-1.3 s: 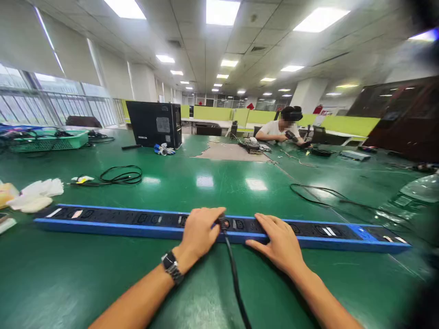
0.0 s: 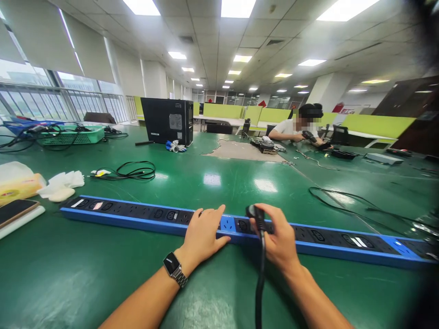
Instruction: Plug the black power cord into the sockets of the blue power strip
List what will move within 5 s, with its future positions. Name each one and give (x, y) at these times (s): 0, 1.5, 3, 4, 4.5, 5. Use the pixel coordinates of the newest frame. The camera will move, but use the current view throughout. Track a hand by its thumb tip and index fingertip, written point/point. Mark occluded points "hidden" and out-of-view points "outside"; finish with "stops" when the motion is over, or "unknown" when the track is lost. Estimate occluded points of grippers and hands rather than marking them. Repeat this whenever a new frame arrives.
black power cord with plug: (256, 214) (274, 229) (280, 219) (276, 231) stops
left hand: (228, 237)/(226, 208) (264, 236)/(266, 220) (225, 237)/(223, 211) unknown
right hand: (253, 219)/(253, 208) (271, 240)/(273, 217) (264, 215)/(264, 209) (265, 229)/(265, 218) (265, 227)/(265, 218) (268, 235)/(275, 216)

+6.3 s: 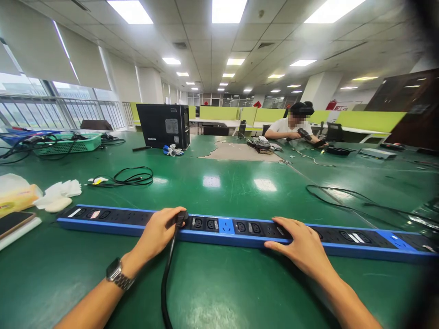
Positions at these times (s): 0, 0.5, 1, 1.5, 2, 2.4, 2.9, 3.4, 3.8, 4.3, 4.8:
black power cord with plug: (180, 219) (181, 222) (232, 219) (229, 224) (229, 226) (226, 225) (226, 225) (226, 225) (225, 224) (220, 212) (175, 218)
left hand: (184, 221)/(188, 213) (182, 233)/(179, 199) (183, 234)/(179, 200) (181, 234)/(181, 204) (182, 232)/(184, 208) (184, 234)/(185, 211) (190, 243)/(188, 213) (218, 243)/(220, 215) (223, 231)/(227, 214) (219, 214)/(219, 202) (178, 221)/(178, 215)
right hand: (266, 241)/(272, 221) (194, 235)/(197, 215) (225, 219)/(224, 209) (224, 229)/(220, 217) (222, 243)/(227, 210) (250, 246)/(255, 216) (247, 243)/(251, 217) (238, 238)/(251, 216) (236, 235)/(251, 217) stops

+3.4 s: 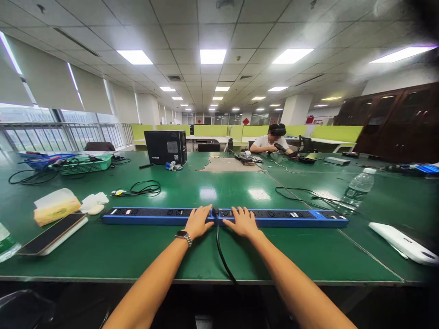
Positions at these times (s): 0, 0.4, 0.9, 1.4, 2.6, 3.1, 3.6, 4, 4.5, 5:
black power cord with plug: (215, 213) (216, 212) (212, 202) (184, 210) (254, 211) (248, 211) stops
left hand: (212, 224)/(213, 207) (215, 216)/(217, 206) (211, 203)/(211, 196) (186, 211)/(185, 208) (191, 219)/(185, 202) (191, 219)/(185, 205) (189, 213)/(186, 207) (190, 211)/(186, 206) (231, 217)/(229, 203) (249, 220)/(251, 209)
right hand: (224, 220)/(234, 208) (223, 218)/(233, 208) (223, 216)/(234, 208) (224, 217)/(235, 208) (246, 208)/(246, 207) (242, 211)/(241, 208) (240, 213)/(245, 207) (241, 212)/(248, 207) (241, 212)/(247, 211) (249, 219)/(246, 211)

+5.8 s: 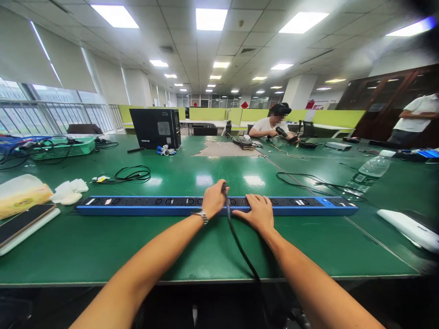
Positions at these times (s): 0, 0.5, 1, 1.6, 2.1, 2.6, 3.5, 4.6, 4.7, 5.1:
black power cord with plug: (225, 188) (212, 202) (212, 202) (216, 202) (217, 200) (241, 196) (250, 200) stops
left hand: (227, 189)/(227, 185) (214, 203)/(217, 197) (209, 210)/(208, 192) (211, 211)/(208, 194) (211, 210)/(209, 195) (217, 213)/(208, 195) (216, 212)/(208, 197) (216, 211)/(210, 197) (217, 211)/(210, 196) (226, 207)/(223, 194)
right hand: (235, 209)/(244, 197) (233, 210)/(244, 196) (213, 207)/(215, 197) (208, 200)/(211, 198) (210, 198)/(213, 192) (232, 189)/(234, 192) (239, 195)/(240, 196) (240, 198)/(241, 197) (241, 198)/(242, 197) (241, 203)/(245, 197)

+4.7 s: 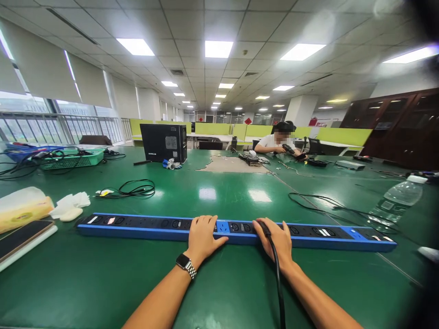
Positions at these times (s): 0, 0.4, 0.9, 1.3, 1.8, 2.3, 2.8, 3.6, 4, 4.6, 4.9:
black power cord with plug: (265, 229) (263, 230) (263, 220) (221, 222) (224, 226) (279, 213) (263, 231) (247, 213) (220, 224) (223, 223) (210, 219)
left hand: (227, 238)/(219, 219) (238, 234)/(234, 218) (262, 216)/(265, 214) (227, 221)/(227, 214) (224, 230)/(228, 219) (219, 241)/(217, 219) (220, 239)/(217, 219) (245, 214)/(249, 205) (218, 227)/(221, 216) (222, 226)/(224, 218) (214, 219)/(211, 211)
right hand: (254, 224)/(254, 222) (254, 229)/(258, 222) (256, 236)/(258, 221) (251, 238)/(258, 220) (228, 239)/(231, 213) (264, 208)/(265, 206) (253, 229)/(252, 220) (255, 236)/(259, 221) stops

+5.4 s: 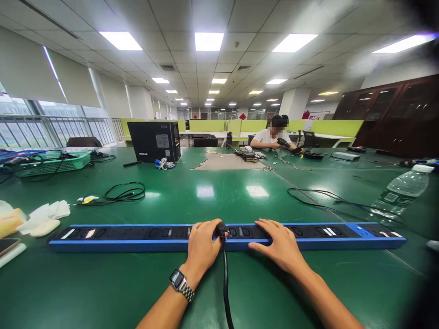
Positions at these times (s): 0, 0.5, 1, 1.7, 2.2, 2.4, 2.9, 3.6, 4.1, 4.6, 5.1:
black power cord with plug: (222, 229) (221, 228) (221, 234) (272, 225) (264, 229) (265, 231) (262, 231) (220, 211) (178, 230) stops
left hand: (223, 233)/(223, 223) (221, 233)/(223, 225) (217, 238)/(220, 225) (219, 249)/(214, 225) (219, 249)/(214, 225) (219, 248)/(214, 224) (241, 239)/(242, 225) (217, 212)/(220, 201) (180, 233)/(183, 224) (184, 242)/(180, 217) (184, 242)/(180, 220)
right hand: (250, 242)/(254, 223) (217, 248)/(216, 219) (212, 241)/(210, 220) (267, 214)/(262, 215) (255, 224)/(251, 221) (255, 225)/(252, 221) (251, 235)/(258, 221) (250, 240)/(259, 218) (249, 242)/(257, 222) stops

